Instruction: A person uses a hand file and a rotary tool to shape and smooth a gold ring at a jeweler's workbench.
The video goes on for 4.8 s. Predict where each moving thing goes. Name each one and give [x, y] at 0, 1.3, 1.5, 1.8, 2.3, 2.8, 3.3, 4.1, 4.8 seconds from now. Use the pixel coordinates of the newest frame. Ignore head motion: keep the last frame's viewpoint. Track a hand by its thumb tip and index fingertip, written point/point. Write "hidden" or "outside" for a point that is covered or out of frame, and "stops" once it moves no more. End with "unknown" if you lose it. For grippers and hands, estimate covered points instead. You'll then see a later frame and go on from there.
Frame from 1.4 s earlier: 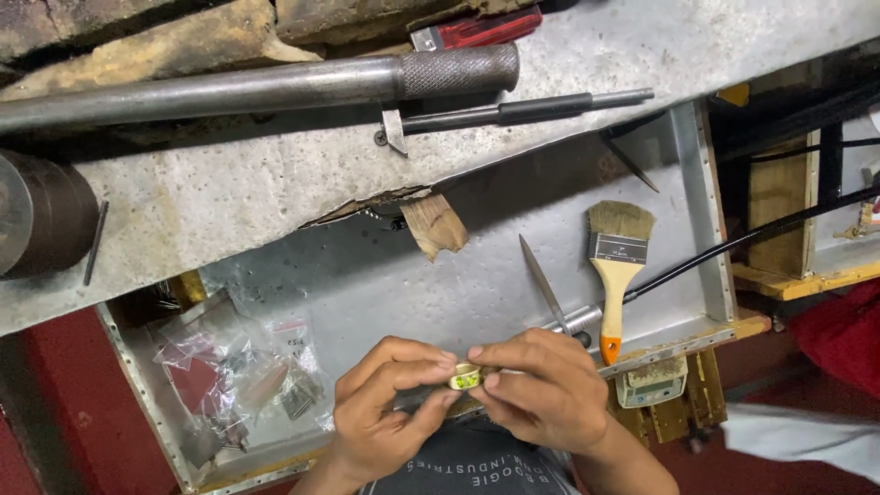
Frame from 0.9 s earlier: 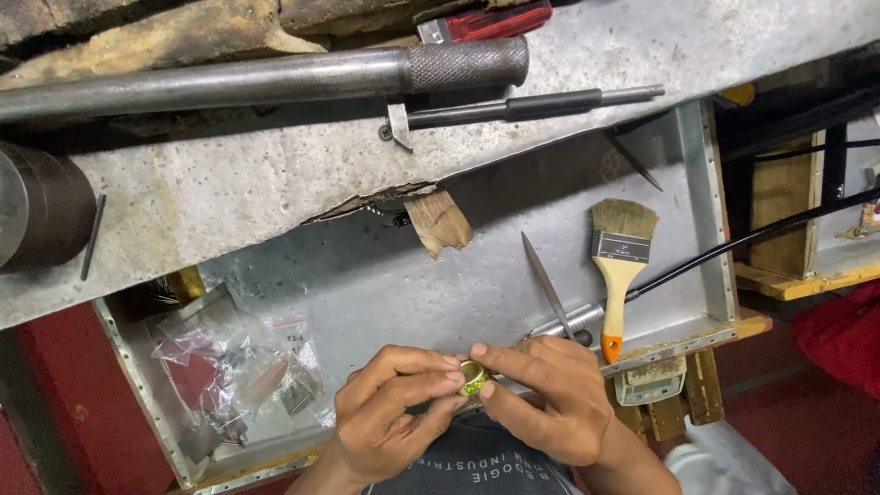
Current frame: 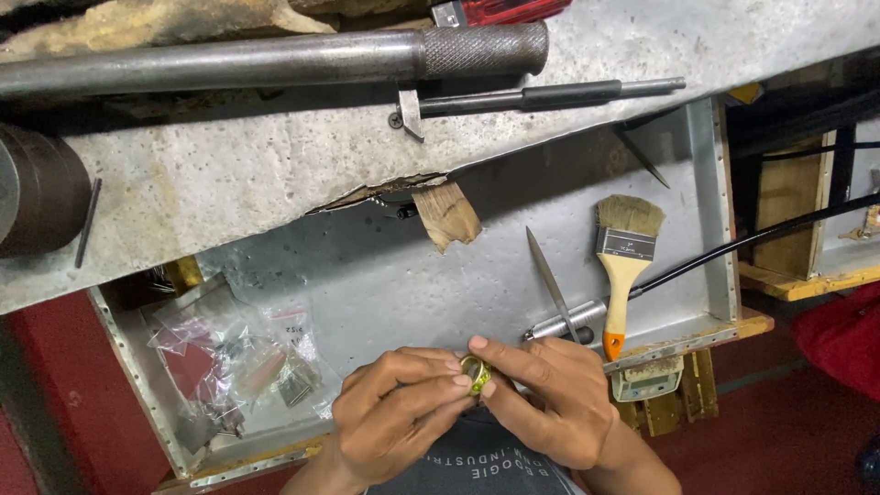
gold ring with green stones: [474, 374] [475, 370] [474, 372] [469, 373] [473, 385] [481, 389] [482, 391] [454, 381] [410, 334]
left hand: [476, 393]/[465, 377] [474, 378]/[466, 365] [474, 376]/[467, 366] [473, 389]/[454, 360] [488, 414]/[463, 366] [492, 416]/[473, 374] [488, 419]/[475, 379] [447, 395]/[449, 363] [419, 352]/[450, 333]
right hand: [489, 382]/[488, 379] [482, 384]/[477, 380] [480, 383]/[473, 381] [475, 389]/[465, 382] [489, 387]/[499, 381] [489, 391]/[498, 384] [492, 396]/[497, 391] [572, 290]/[572, 274] [626, 271]/[631, 248]

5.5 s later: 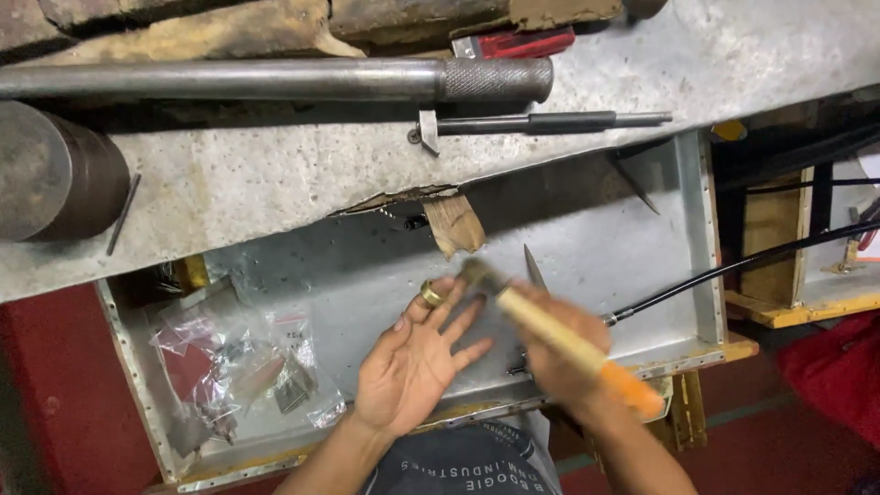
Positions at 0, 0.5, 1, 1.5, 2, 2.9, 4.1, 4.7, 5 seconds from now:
gold ring with green stones: [432, 294] [428, 303] [424, 312] [421, 321] [438, 359] [469, 379] stops
wooden paintbrush with orange tip: [533, 318] [558, 355] [557, 346] [590, 309] [611, 235] stops
left hand: [409, 314]/[449, 280] [472, 363]/[460, 359] [450, 361]/[452, 355] [427, 338]/[455, 329] [442, 385]/[446, 360] [450, 390]/[457, 362] [444, 388]/[428, 357] [446, 398]/[439, 364] [447, 397]/[437, 367]
right hand: [503, 318]/[513, 312] [555, 351]/[564, 326] [532, 351]/[543, 328] [570, 298]/[573, 308] [641, 258]/[626, 220] [477, 394]/[481, 354] [467, 387]/[467, 352] [483, 395]/[463, 375] [480, 395]/[461, 371]

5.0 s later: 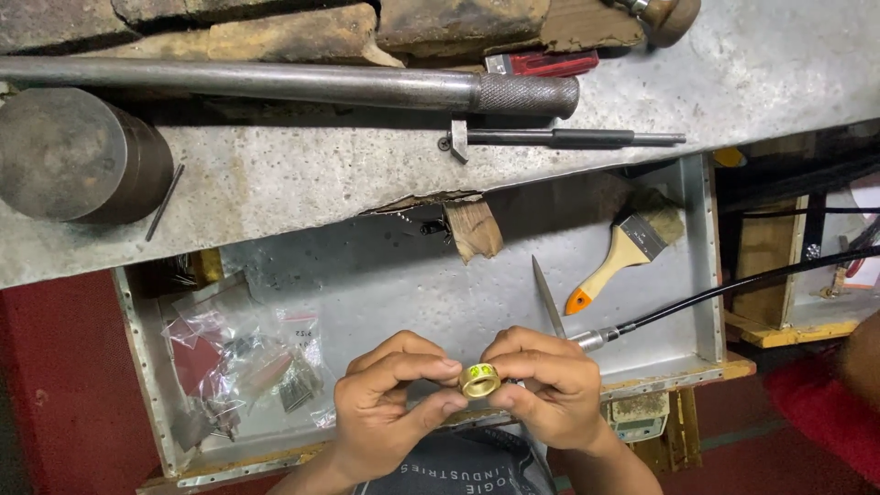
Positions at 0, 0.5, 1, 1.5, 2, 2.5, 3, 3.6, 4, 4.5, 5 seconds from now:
left hand: [463, 397]/[455, 367] [462, 401]/[454, 367] [460, 396]/[454, 367] [457, 390]/[460, 355] [468, 396]/[467, 375] [476, 404]/[450, 358] [473, 404]/[462, 354] [463, 378]/[466, 344] [458, 370]/[466, 348] [461, 366]/[467, 351] [455, 368]/[458, 341]
right hand: [497, 395]/[477, 373] [496, 400]/[475, 375] [496, 401]/[474, 377] [497, 394]/[475, 374] [489, 376]/[478, 346] [488, 384]/[482, 347] [482, 400]/[479, 348] [486, 401]/[471, 345] [482, 401]/[474, 354] [483, 396]/[473, 375] [489, 382]/[477, 365]

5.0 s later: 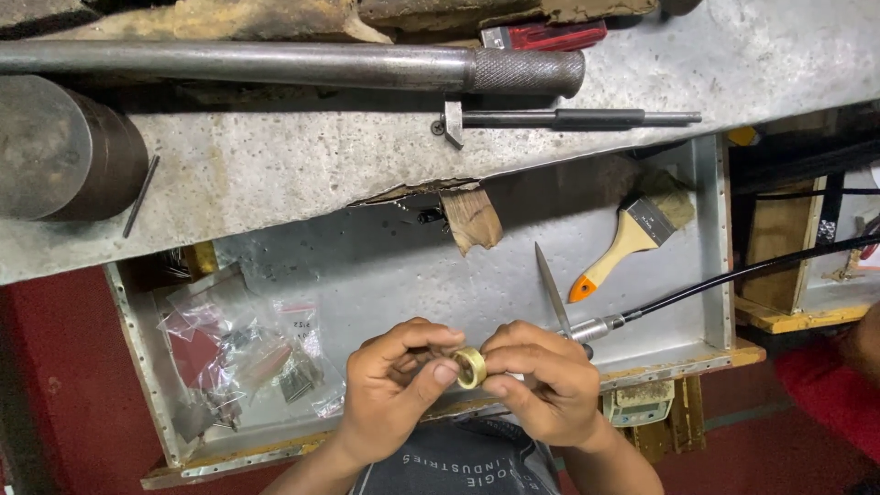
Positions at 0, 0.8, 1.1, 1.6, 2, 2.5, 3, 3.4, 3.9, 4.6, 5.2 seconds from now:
left hand: [453, 366]/[456, 337] [460, 373]/[463, 346] [458, 374]/[464, 349] [462, 383]/[460, 356] [465, 386]/[458, 354] [463, 390]/[434, 344] [473, 408]/[438, 350] [480, 411]/[450, 356] [480, 409]/[458, 376] [467, 393]/[456, 378] [463, 387]/[460, 374]
right hand: [488, 382]/[476, 363] [486, 379]/[494, 355] [483, 382]/[489, 373] [477, 388]/[492, 371] [479, 390]/[495, 373] [481, 386]/[494, 367] [481, 376]/[477, 361] [484, 382]/[479, 356] [482, 390]/[487, 359] [491, 384]/[499, 364] [485, 385]/[494, 365]

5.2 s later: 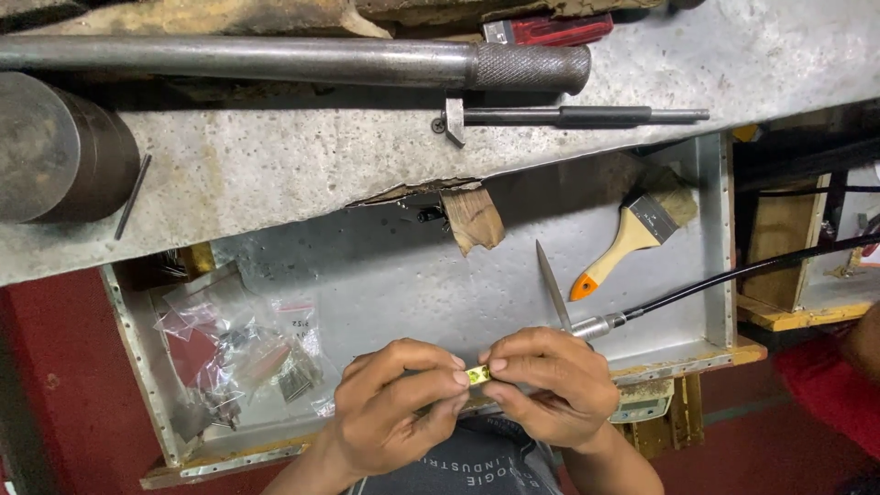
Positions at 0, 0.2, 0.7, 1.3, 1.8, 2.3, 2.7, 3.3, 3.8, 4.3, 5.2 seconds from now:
gold ring with green stones: [477, 374] [477, 376] [478, 385] [478, 364] [485, 374] [486, 379] [483, 379] [479, 403] [476, 412] stops
left hand: [464, 390]/[460, 377] [463, 391]/[464, 379] [484, 419]/[463, 375] [487, 380]/[466, 357] [489, 391]/[485, 362] [492, 393]/[477, 361] [484, 401]/[475, 358] [460, 410]/[471, 383] [455, 419]/[465, 388] [457, 410]/[470, 381] [452, 412]/[463, 384]
right hand: [485, 387]/[494, 367] [485, 387]/[494, 368] [486, 385]/[490, 367] [486, 374]/[470, 368] [483, 379]/[485, 385] [488, 387]/[492, 393] [488, 394]/[478, 388] [500, 415]/[503, 381] [492, 424]/[498, 391] [494, 431]/[497, 396] [488, 429]/[495, 395]

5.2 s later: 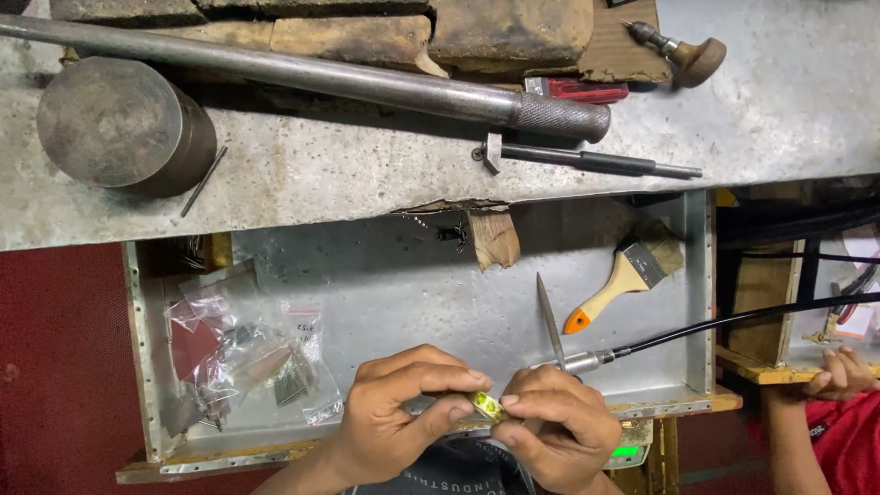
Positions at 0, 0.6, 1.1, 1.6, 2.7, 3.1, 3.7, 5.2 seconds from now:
gold ring with green stones: [487, 407] [481, 404] [476, 392] [487, 396] [488, 395] [487, 389] [474, 381] [507, 391]
left hand: [471, 403]/[481, 379] [470, 400]/[481, 380] [470, 395]/[479, 377] [475, 396]/[480, 370] [484, 420]/[472, 386] [482, 405]/[471, 379] [468, 386]/[472, 365] [501, 407]/[498, 374]
right hand: [499, 426]/[505, 397] [479, 426]/[492, 405] [464, 417]/[480, 401] [493, 421]/[498, 389] [510, 399]/[502, 373] [506, 399]/[506, 374] [479, 399]/[490, 381] [522, 394]/[512, 382]

